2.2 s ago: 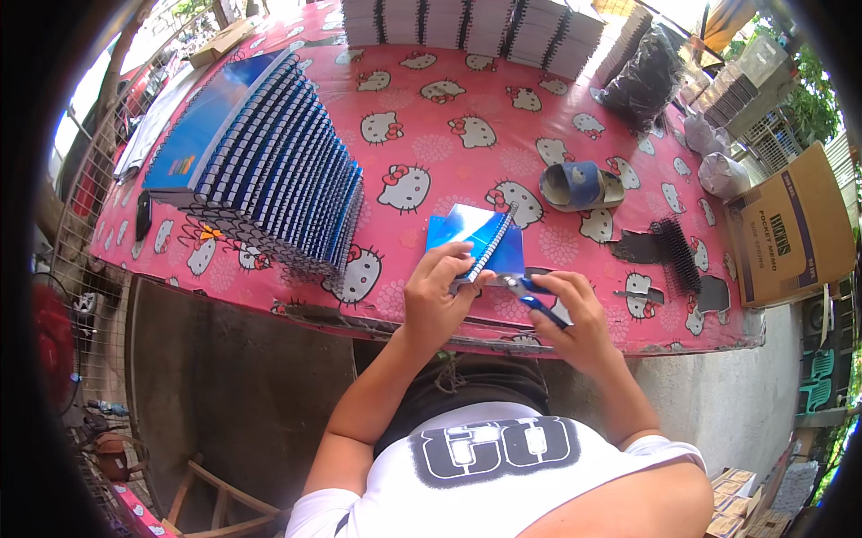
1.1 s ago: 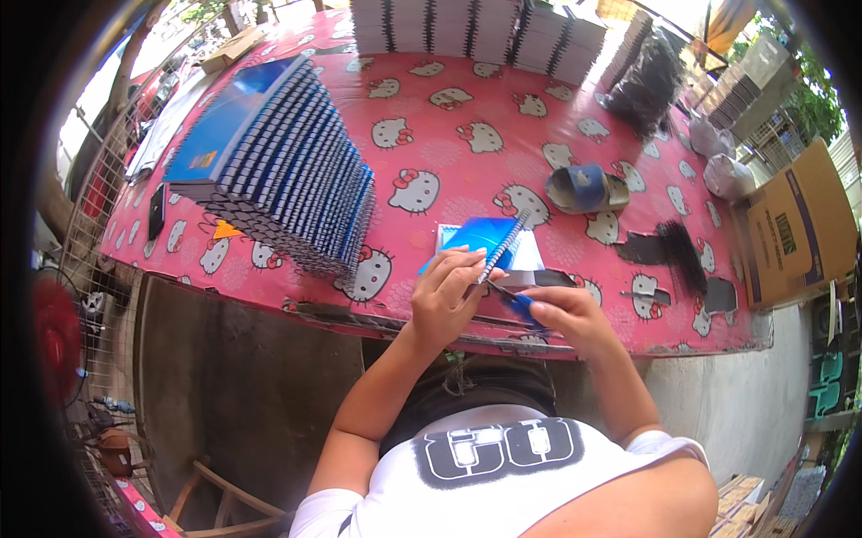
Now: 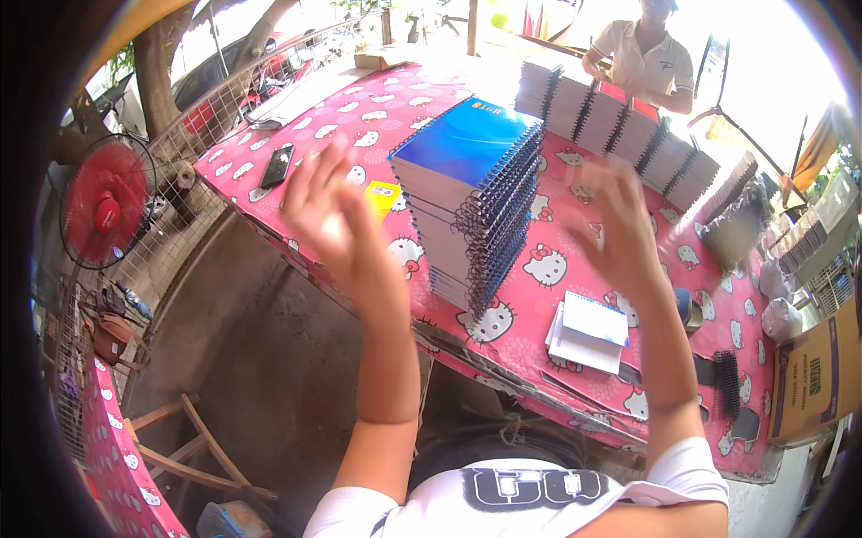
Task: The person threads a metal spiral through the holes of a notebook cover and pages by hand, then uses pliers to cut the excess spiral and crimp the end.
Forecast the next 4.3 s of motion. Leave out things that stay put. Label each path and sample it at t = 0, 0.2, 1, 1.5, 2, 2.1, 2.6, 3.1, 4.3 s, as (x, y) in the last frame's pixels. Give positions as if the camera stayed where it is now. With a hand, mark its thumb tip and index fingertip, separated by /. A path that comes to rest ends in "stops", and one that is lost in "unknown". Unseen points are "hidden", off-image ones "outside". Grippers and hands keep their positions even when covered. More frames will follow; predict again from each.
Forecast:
blue spiral notebook: (594, 320) (602, 315) (599, 316) (597, 316) (614, 322) (624, 331) (595, 327) (593, 326) (599, 331)
left hand: (336, 185)/(315, 162) (380, 432)/(377, 377) (526, 314)/(523, 299) (531, 315)/(531, 303) (576, 322)/(576, 282) (576, 323)/(594, 283) (580, 326)/(584, 288) (605, 337)/(609, 328) (621, 346)/(616, 335)
right hand: (554, 232)/(566, 185) (558, 356)/(549, 328) (565, 349)/(558, 326) (569, 344)/(562, 320) (626, 345)/(646, 313) (640, 338)/(662, 316) (602, 343)/(623, 328) (639, 351)/(653, 336) (638, 347)/(644, 339)

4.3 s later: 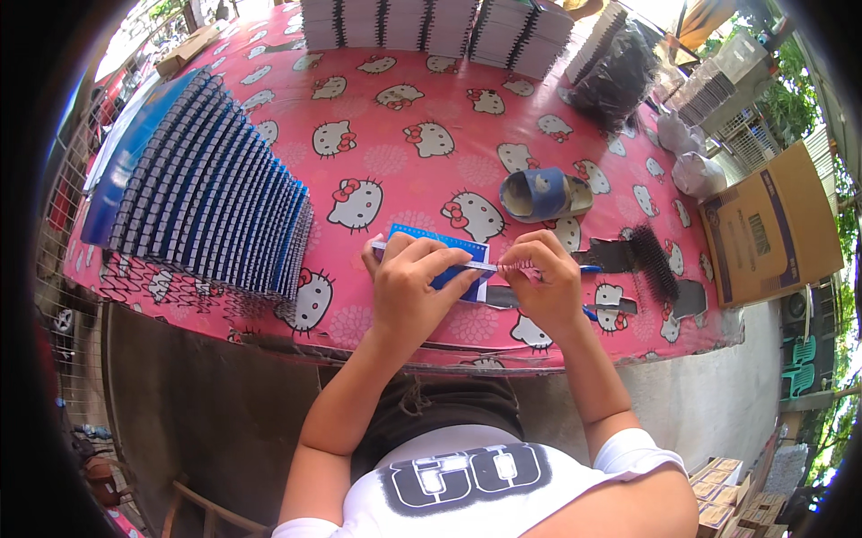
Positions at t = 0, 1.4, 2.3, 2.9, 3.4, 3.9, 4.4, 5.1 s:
blue spiral notebook: (439, 266) (436, 270) (450, 262) (441, 264) (439, 269) (444, 257) (438, 254) (127, 153)
blue-handled pliers: (587, 289) (587, 289) (587, 289) (587, 289) (587, 289) (565, 283) (489, 313) (549, 276)
blue slide sandal: (545, 195) (545, 195) (551, 210) (467, 198) (538, 211) stops
black metal spiral coil: (515, 269) (471, 269) (484, 269) (459, 250) (451, 252) (445, 229) (447, 245) (176, 151)
left hand: (476, 275)/(464, 264) (464, 281)/(462, 267) (457, 264)/(439, 240) (410, 253)/(397, 218) (410, 245)/(400, 226) (417, 251)/(404, 228) (432, 275)/(418, 263) unknown
right hand: (505, 266)/(506, 256) (489, 270)/(492, 266) (523, 241)/(522, 216) (497, 209)/(504, 188) (558, 290)/(574, 253) (550, 293)/(566, 266) (465, 327)/(486, 284) (540, 284)/(559, 262)

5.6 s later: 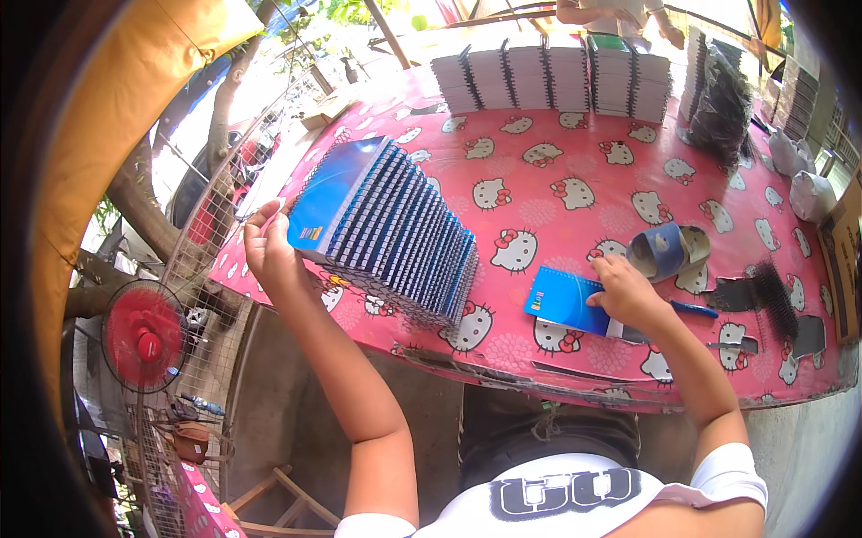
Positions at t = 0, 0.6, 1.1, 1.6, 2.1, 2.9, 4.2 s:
blue spiral notebook: (574, 301) (568, 315) (554, 321) (573, 321) (557, 309) (553, 314) (547, 320)
blue slide sandal: (668, 252) (668, 252) (668, 252) (668, 252) (668, 252) (668, 252) (686, 288)
left hand: (275, 207)/(273, 201) (545, 324)/(541, 292) (538, 331)/(523, 308) (573, 327)/(567, 313) (573, 316)/(566, 307) (576, 323)/(568, 307) (585, 328)/(570, 312)
right hand: (592, 302)/(595, 266) (590, 323)/(592, 295) (568, 336)/(580, 320) (615, 320)/(624, 300) (667, 305)/(667, 289) (597, 320)/(603, 305) (655, 288)/(656, 265)

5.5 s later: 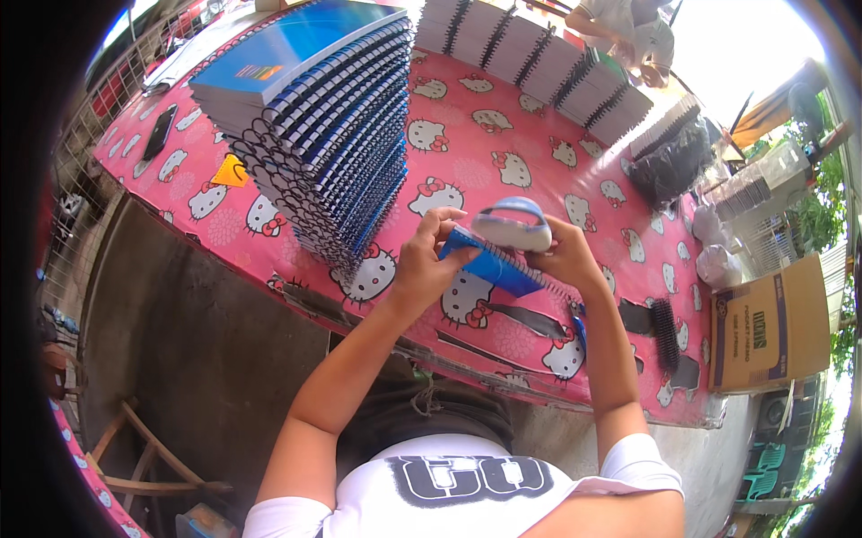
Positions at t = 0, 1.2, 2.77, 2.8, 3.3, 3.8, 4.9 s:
blue spiral notebook: (490, 264) (441, 274) (481, 282) (480, 282) (486, 271) (483, 263) (318, 39)
blue-handled pliers: (579, 325) (579, 330) (526, 331) (525, 331) (526, 336) (491, 327) hidden
blue slide sandal: (512, 226) (595, 251) stops
black metal spiral coil: (512, 262) (475, 274) (493, 291) (492, 291) (491, 261) (493, 260) (338, 65)
left hand: (476, 248)/(463, 221) (458, 325)/(464, 312) (458, 314)/(456, 294) (456, 313)/(456, 293) (454, 284)/(440, 274) (448, 290)/(451, 276) (207, 10)/(243, 39)
right hand: (530, 256)/(525, 229) (564, 343)/(589, 309) (508, 354)/(521, 320) (509, 354)/(522, 320) (503, 358)/(517, 321) (484, 346)/(475, 328) outside/(383, 0)

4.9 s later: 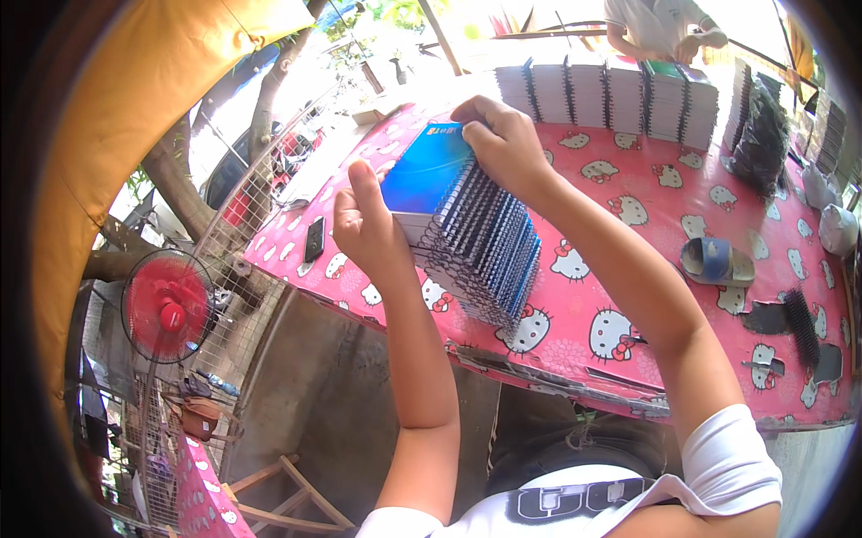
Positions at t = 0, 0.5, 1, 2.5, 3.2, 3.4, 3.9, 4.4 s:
blue-handled pliers: hidden (652, 344) (578, 253) (492, 238) (503, 247) (498, 257) (510, 258) (505, 265)
bunch of black spiral offcuts: hidden hidden hidden hidden (416, 266) (412, 269) (413, 277) (425, 283)
left hand: (339, 167)/(373, 176) (434, 276)/(370, 247) (427, 249)/(398, 234) (425, 243)/(400, 254) (432, 244)/(404, 244) (433, 252)/(405, 248) (441, 261)/(414, 252) (455, 266)/(429, 257)
right hand: (447, 125)/(458, 118) (652, 366)/(654, 318) (581, 279)/(588, 242) (485, 266)/(531, 230) (485, 269)/(535, 233) (486, 276)/(539, 258) (501, 283)/(543, 256) (498, 283)/(541, 265)

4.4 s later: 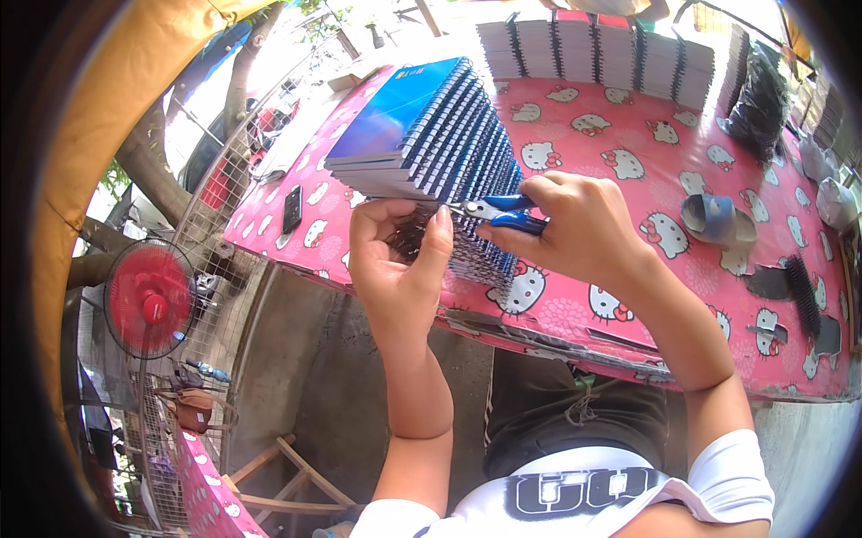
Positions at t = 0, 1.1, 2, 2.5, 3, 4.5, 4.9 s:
blue-handled pliers: (498, 213) (512, 224) (521, 231) (515, 241) (508, 243) (524, 255) (522, 258)
bunch of black spiral offcuts: (407, 235) (406, 244) (415, 252) (432, 255) (431, 257) (451, 271) (453, 275)
left hand: (441, 214)/(411, 205) (439, 223)/(408, 210) (449, 233)/(417, 218) (460, 238)/(431, 223) (459, 238)/(424, 224) (474, 256)/(446, 247) (475, 260)/(448, 252)
right hand: (490, 233)/(539, 212) (504, 252)/(546, 219) (511, 252)/(554, 225) (504, 256)/(551, 245) (506, 267)/(539, 231) (522, 267)/(548, 239) (519, 274)/(551, 246)

